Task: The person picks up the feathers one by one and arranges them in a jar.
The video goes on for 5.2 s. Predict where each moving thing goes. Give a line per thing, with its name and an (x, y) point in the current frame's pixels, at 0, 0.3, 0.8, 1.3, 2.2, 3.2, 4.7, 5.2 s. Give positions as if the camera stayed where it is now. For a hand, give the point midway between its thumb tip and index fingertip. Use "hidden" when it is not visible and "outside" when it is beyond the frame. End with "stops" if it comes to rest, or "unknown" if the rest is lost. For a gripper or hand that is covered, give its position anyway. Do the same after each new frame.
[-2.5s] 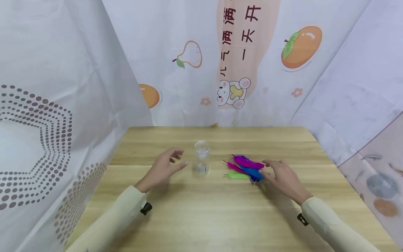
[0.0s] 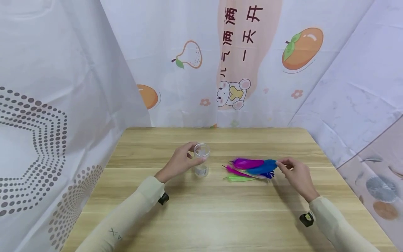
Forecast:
blue feather: (265, 165) (264, 162) (266, 164) (268, 163) (258, 157) (248, 154) (236, 150) (230, 148)
right hand: (278, 164) (278, 162) (278, 163) (282, 162) (272, 154) (262, 151) (250, 145) (244, 144)

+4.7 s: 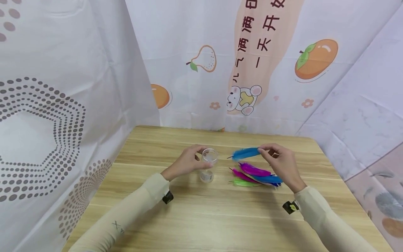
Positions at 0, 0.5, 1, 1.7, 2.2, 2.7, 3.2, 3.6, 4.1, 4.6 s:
blue feather: (245, 154) (239, 152) (236, 149) (224, 149) (213, 155) (209, 159) (210, 166) stops
right hand: (259, 151) (254, 149) (250, 146) (237, 146) (225, 152) (216, 153) (213, 151) (217, 150) (233, 155) (253, 163)

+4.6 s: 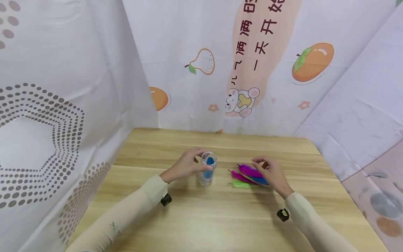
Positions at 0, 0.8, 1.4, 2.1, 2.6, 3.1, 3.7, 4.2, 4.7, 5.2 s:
blue feather: (261, 181) (261, 181) (261, 181) (261, 181) (270, 181) (270, 178) (275, 173) (271, 172) (265, 167) (263, 168)
right hand: (252, 164) (273, 168) (279, 172) (277, 180) (279, 184) (282, 178) (287, 172) (285, 167) (280, 163) (277, 161)

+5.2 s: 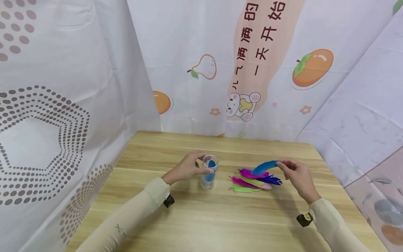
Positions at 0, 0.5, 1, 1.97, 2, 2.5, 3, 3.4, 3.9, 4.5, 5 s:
blue feather: (263, 167) (259, 165) (257, 164) (252, 160) (252, 160) (250, 158) (248, 156) (245, 155) (242, 154) (238, 152) (234, 150)
right hand: (278, 164) (273, 162) (272, 160) (267, 156) (267, 156) (264, 154) (262, 152) (259, 150) (257, 148) (253, 146) (249, 144)

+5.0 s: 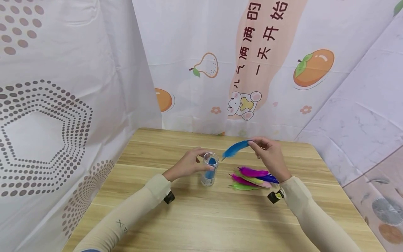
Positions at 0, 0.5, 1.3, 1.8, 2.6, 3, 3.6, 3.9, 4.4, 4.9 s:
blue feather: (234, 148) (231, 147) (219, 153) (214, 158) (211, 163) (210, 166) stops
right hand: (249, 142) (245, 142) (231, 147) (223, 153) (216, 156) (213, 157) (219, 155) (228, 156) (241, 160) (255, 164)

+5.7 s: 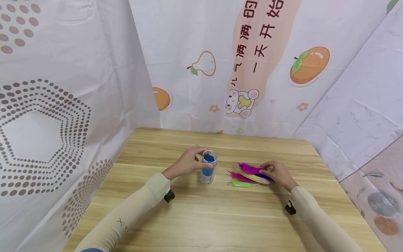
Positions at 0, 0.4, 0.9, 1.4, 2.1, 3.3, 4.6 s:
magenta feather: (252, 169) (253, 171) (253, 168) (253, 166) (253, 164) (255, 166) (253, 161)
right hand: (260, 171) (262, 174) (265, 169) (267, 164) (267, 162) (269, 161) (268, 158)

